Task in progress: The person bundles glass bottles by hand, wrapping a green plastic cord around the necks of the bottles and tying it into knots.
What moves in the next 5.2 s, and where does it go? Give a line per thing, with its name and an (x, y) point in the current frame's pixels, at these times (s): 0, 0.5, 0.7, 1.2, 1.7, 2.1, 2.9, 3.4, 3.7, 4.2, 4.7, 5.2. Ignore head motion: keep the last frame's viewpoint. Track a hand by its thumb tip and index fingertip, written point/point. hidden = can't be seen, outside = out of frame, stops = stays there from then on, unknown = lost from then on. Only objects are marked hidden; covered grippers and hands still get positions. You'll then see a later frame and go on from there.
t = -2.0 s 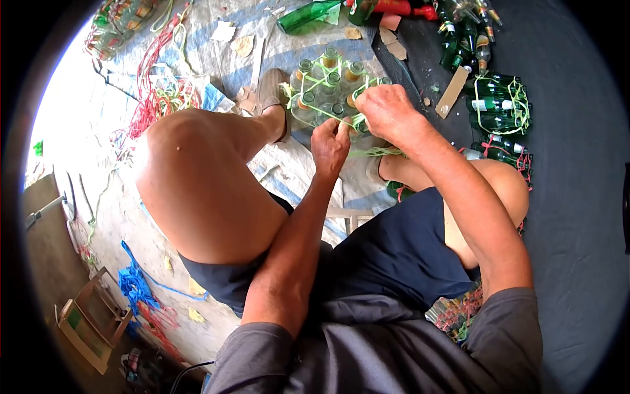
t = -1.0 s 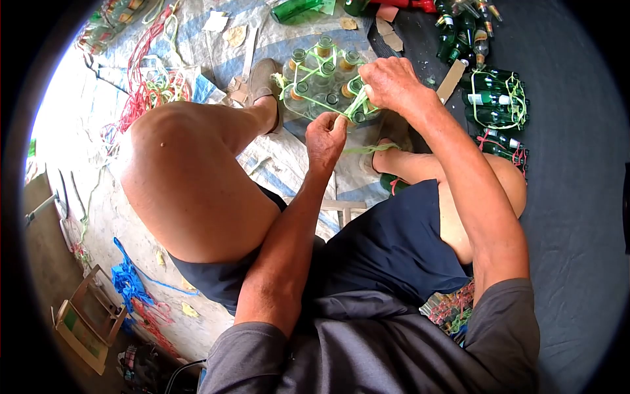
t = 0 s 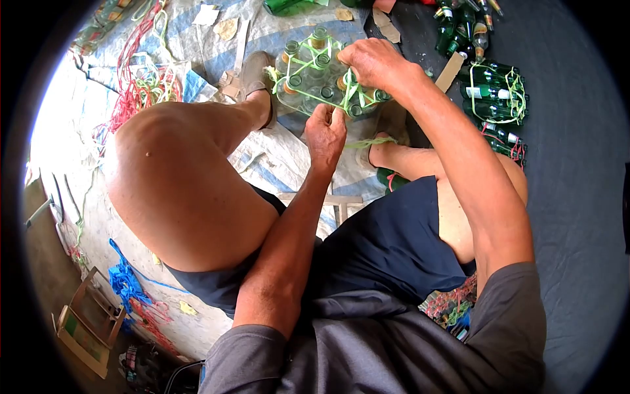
light green plastic cord: (346, 98) (342, 98) (341, 99) (339, 102) (334, 102) (335, 102) (342, 98) (331, 98) (332, 99) (315, 95) (309, 97) (308, 98)
left hand: (339, 107)/(339, 114) (337, 108)/(339, 115) (334, 108)/(335, 113) (325, 108)/(325, 112) (322, 107)/(320, 108) (320, 108)/(315, 107) (340, 85)/(333, 83) (324, 80)/(317, 77) (322, 83)/(313, 79) (306, 95)/(300, 92) (308, 98)/(301, 97) (309, 99)/(304, 97)
right hand: (360, 66)/(357, 64) (350, 61)/(340, 53) (352, 64)/(343, 55) (358, 67)/(357, 63) (344, 109)/(357, 78) (345, 107)/(357, 77) (346, 110)/(360, 82) (347, 109)/(360, 82) (351, 108)/(361, 84) (346, 108)/(359, 78) (342, 108)/(356, 76) (338, 100)/(354, 75)

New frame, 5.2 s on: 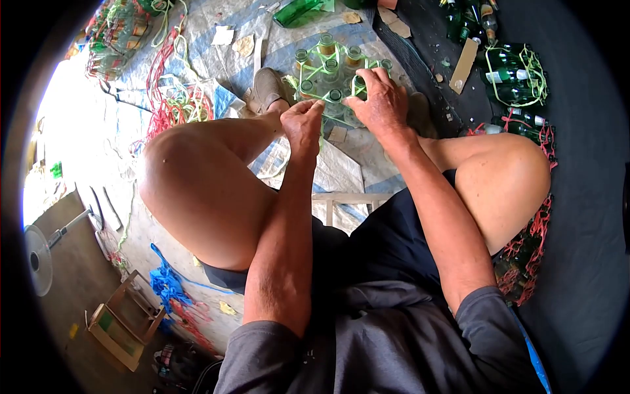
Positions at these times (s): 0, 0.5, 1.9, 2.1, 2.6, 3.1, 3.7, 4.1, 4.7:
light green plastic cord: (323, 99) (325, 100) (317, 95) (317, 96) (317, 94) (324, 90) (324, 86) stops
right hand: (349, 98)/(360, 72) (347, 100)/(360, 72) (339, 94)/(318, 96) (339, 94)/(318, 97) (339, 94)/(323, 93) (338, 80)/(335, 73) (336, 59)/(339, 52) (338, 52)/(334, 50) (327, 48)/(330, 44)

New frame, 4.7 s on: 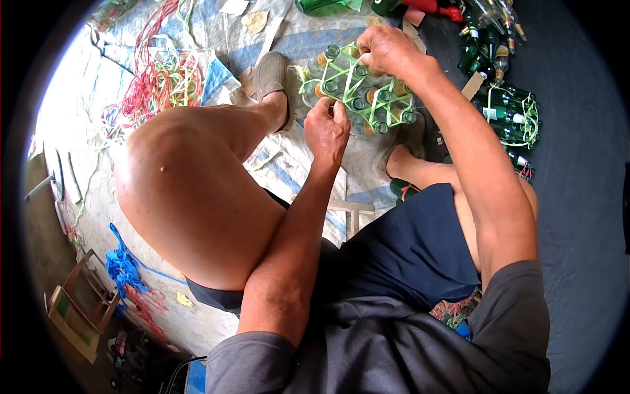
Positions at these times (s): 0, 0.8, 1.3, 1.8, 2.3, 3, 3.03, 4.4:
light green plastic cord: (349, 87) (346, 100) (345, 107) (344, 108) (348, 106) (369, 120) (370, 122) (364, 148)
left hand: (339, 102)/(338, 106) (335, 108)/(331, 108) (326, 123)/(327, 124) (319, 127)/(321, 133) (323, 131)/(323, 134) (350, 153)/(347, 150) (353, 156)/(350, 153) (354, 178)/(357, 180)
right hand: (364, 54)/(369, 51) (355, 110)/(362, 101) (373, 111)/(376, 104) (362, 129)/(369, 135) (370, 132)/(382, 140) (396, 124)/(404, 127) (399, 124)/(406, 126) (358, 154)/(350, 158)

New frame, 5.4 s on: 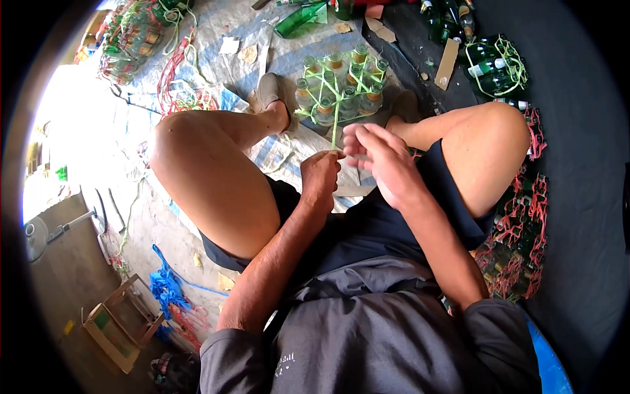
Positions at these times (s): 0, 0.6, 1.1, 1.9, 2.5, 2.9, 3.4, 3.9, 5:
left hand: (335, 155)/(344, 157) (336, 156)/(344, 157) (337, 154)/(345, 155) (336, 156)/(346, 160) (330, 151)/(337, 151) (345, 142)/(344, 148) (342, 143)/(344, 145) stops
right hand: (360, 129)/(347, 133) (536, 384)/outside outside (334, 146)/(329, 149) (336, 150)/(341, 155) (340, 155)/(344, 159) (342, 151)/(344, 161) (348, 149)/(346, 162) (343, 151)/(340, 161)

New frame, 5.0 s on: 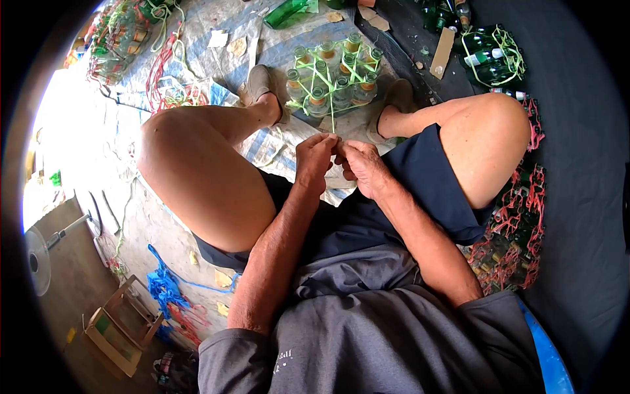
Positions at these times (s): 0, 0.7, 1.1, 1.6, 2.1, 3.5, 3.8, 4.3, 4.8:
light green plastic cord: (332, 109) (333, 110) (331, 110) (333, 109) (333, 110) (332, 108) (331, 108) (331, 102) (327, 84)
left hand: (333, 134)/(339, 140) (338, 135)/(338, 141) (334, 134)/(338, 139) (340, 135)/(340, 141) (340, 137)/(339, 142) (333, 135)/(337, 141) (332, 136)/(337, 141) (322, 111)/(321, 97) (327, 94)/(328, 89)
right hand: (337, 144)/(333, 154) (336, 148)/(338, 155) (339, 141)/(335, 155) (339, 145)/(340, 154) (336, 149)/(340, 154) (336, 145)/(337, 155) (337, 145)/(337, 156) (339, 137)/(343, 140) (335, 95)/(344, 104)

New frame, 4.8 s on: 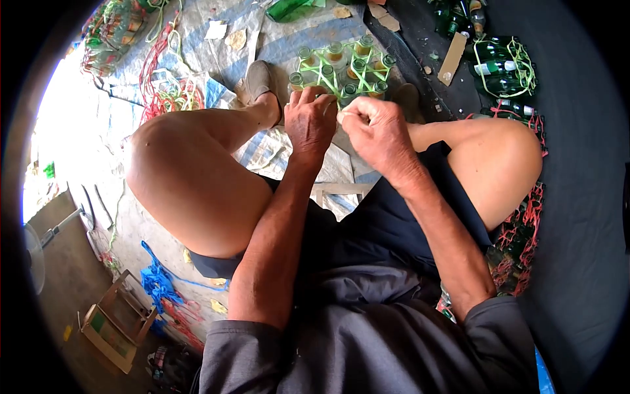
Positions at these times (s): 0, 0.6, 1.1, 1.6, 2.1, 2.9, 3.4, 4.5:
light green plastic cord: (338, 100) (339, 81) (337, 86) stops
left hand: (334, 104)/(334, 99) (334, 97)/(331, 96) (332, 95)/(330, 94) (333, 94)/(329, 92) (331, 95)/(328, 92) stops
right hand: (346, 114)/(355, 125) (367, 60)/(372, 65) (353, 68)/(352, 70) (340, 70)/(341, 71) (340, 69)/(338, 66) (335, 79)/(337, 73) (340, 77)/(337, 77) (344, 79)/(338, 76)

